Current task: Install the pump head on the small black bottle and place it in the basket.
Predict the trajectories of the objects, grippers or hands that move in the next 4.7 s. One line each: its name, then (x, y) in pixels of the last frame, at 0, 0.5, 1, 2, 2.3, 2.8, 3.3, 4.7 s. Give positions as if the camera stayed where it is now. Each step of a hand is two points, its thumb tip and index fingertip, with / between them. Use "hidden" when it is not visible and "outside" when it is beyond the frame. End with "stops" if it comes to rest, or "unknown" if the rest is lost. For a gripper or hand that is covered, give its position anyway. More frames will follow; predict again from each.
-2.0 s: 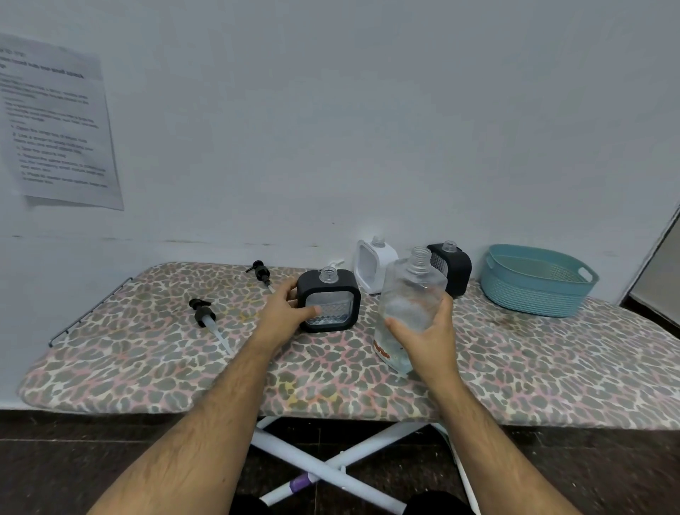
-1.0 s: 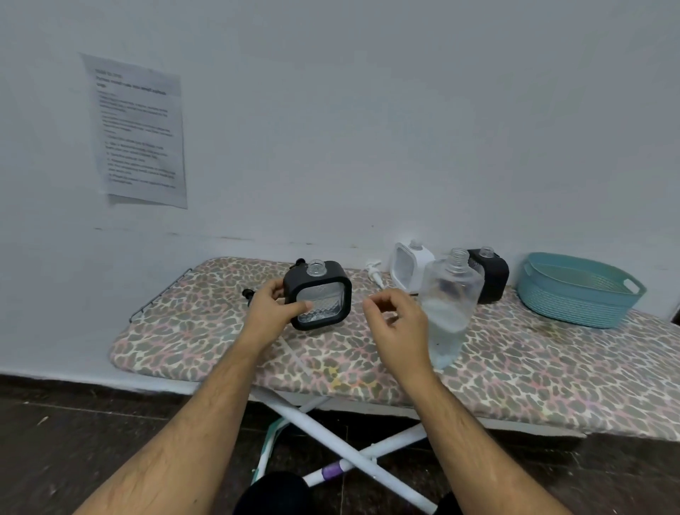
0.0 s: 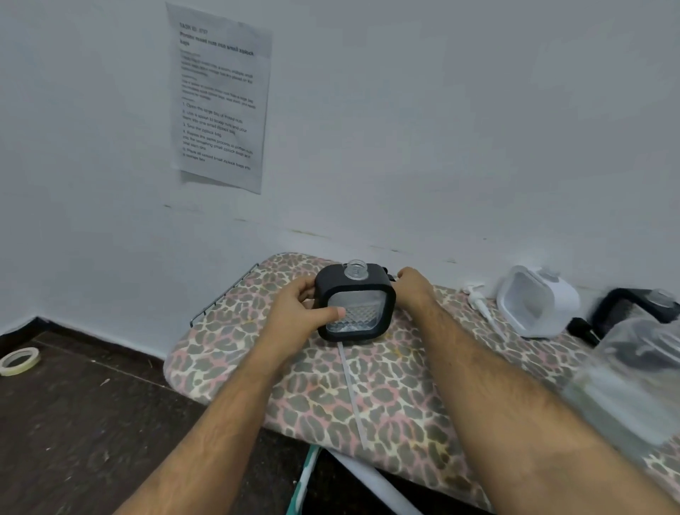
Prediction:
small black square bottle: (355, 303) (371, 306) (466, 374) (490, 400) (489, 398) (498, 406) stops
black pump head with short tube: (392, 278) (411, 261) (540, 257) (546, 317) (516, 346) (514, 359) stops
left hand: (342, 313)/(329, 281) (357, 319)/(347, 285) (449, 384)/(433, 342) (476, 413)/(457, 365) (477, 410)/(457, 363) (484, 369)/(474, 340) (488, 377)/(478, 351) (491, 381)/(477, 351)
right hand: (380, 279)/(394, 289) (402, 262)/(411, 272) (530, 256)/(523, 253) (535, 327)/(539, 304) (507, 359)/(509, 336) (513, 367)/(501, 340) (508, 363)/(501, 339) (505, 370)/(499, 352)

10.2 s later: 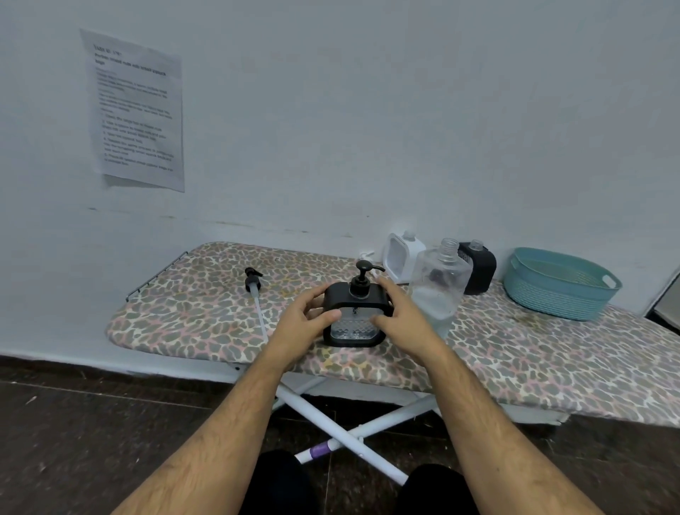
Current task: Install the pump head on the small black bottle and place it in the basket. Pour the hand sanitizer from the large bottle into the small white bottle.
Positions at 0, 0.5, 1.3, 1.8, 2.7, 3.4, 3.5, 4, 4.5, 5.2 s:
small black square bottle: (355, 315) (360, 297) (559, 264) (610, 266) (582, 269) (574, 274) (578, 277) stops
black pump head with short tube: (361, 281) (369, 251) (585, 215) (638, 230) (595, 243) (583, 251) (590, 257) stops
left hand: (337, 312)/(332, 284) (334, 278)/(336, 255) (540, 247)/(530, 232) (568, 280)/(543, 261) (559, 279)/(562, 273) (566, 276)/(559, 279) (565, 276)/(558, 279) (562, 289)/(559, 267) (537, 298)/(517, 265) (457, 323)/(446, 312)
right hand: (374, 319)/(374, 276) (384, 303)/(388, 265) (590, 268)/(609, 241) (625, 267)/(652, 254) (580, 263)/(609, 266) (580, 264)/(604, 270) (581, 270)/(610, 275) (587, 270)/(610, 281) (560, 282)/(559, 285) (484, 314)/(479, 304)

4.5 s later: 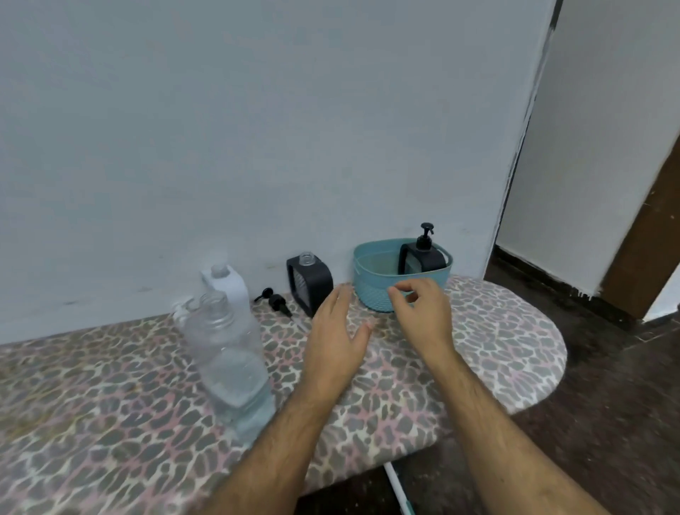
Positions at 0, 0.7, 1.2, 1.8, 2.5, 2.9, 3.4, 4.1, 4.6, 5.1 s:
large clear plastic bottle: (231, 366) (231, 366) (232, 371) (123, 364) (120, 347) (116, 350) (111, 384) (133, 408) (128, 421) (129, 414)
small white square bottle: (225, 287) (225, 287) (225, 287) (225, 287) (222, 300) (221, 321) (243, 399) (258, 403) (252, 399) (248, 399)
left hand: (369, 317)/(343, 281) (243, 426)/(223, 416) (273, 407)/(205, 346) (152, 389)/(90, 342) (147, 372)/(85, 334) (147, 378)/(79, 336) (145, 408)/(64, 359) (156, 448)/(93, 366) (142, 469)/(103, 358) (132, 466)/(116, 344)
right hand: (391, 286)/(392, 289) (301, 375)/(287, 367) (295, 382)/(281, 370) (217, 353)/(242, 328) (209, 310)/(246, 284) (212, 330)/(241, 303) (236, 414)/(263, 380) (242, 433)/(283, 371) (238, 431)/(270, 375) (230, 435)/(264, 376)

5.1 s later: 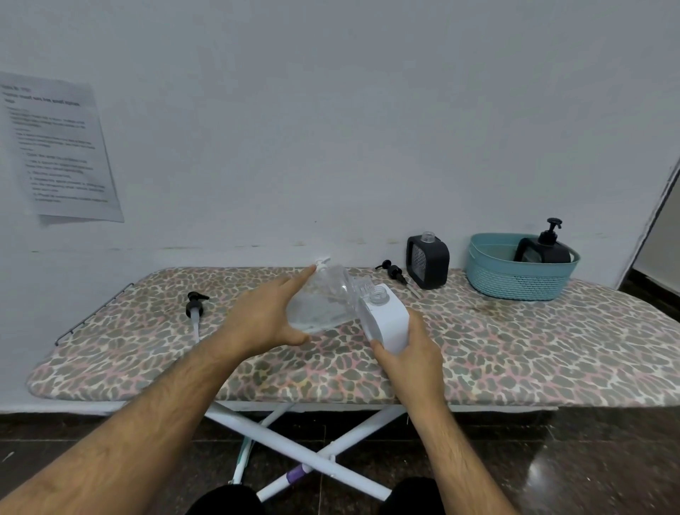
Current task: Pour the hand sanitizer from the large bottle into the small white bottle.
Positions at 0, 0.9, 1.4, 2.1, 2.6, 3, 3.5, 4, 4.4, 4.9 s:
large clear plastic bottle: (311, 306) (309, 296) (309, 290) (308, 288) (308, 286) stops
left hand: (312, 336)/(312, 258) (305, 323)/(314, 249) (302, 317)/(316, 245) (301, 311)/(319, 241) (300, 312)/(318, 242) (300, 312)/(318, 241) (300, 308)/(320, 239) (297, 307)/(319, 238) stops

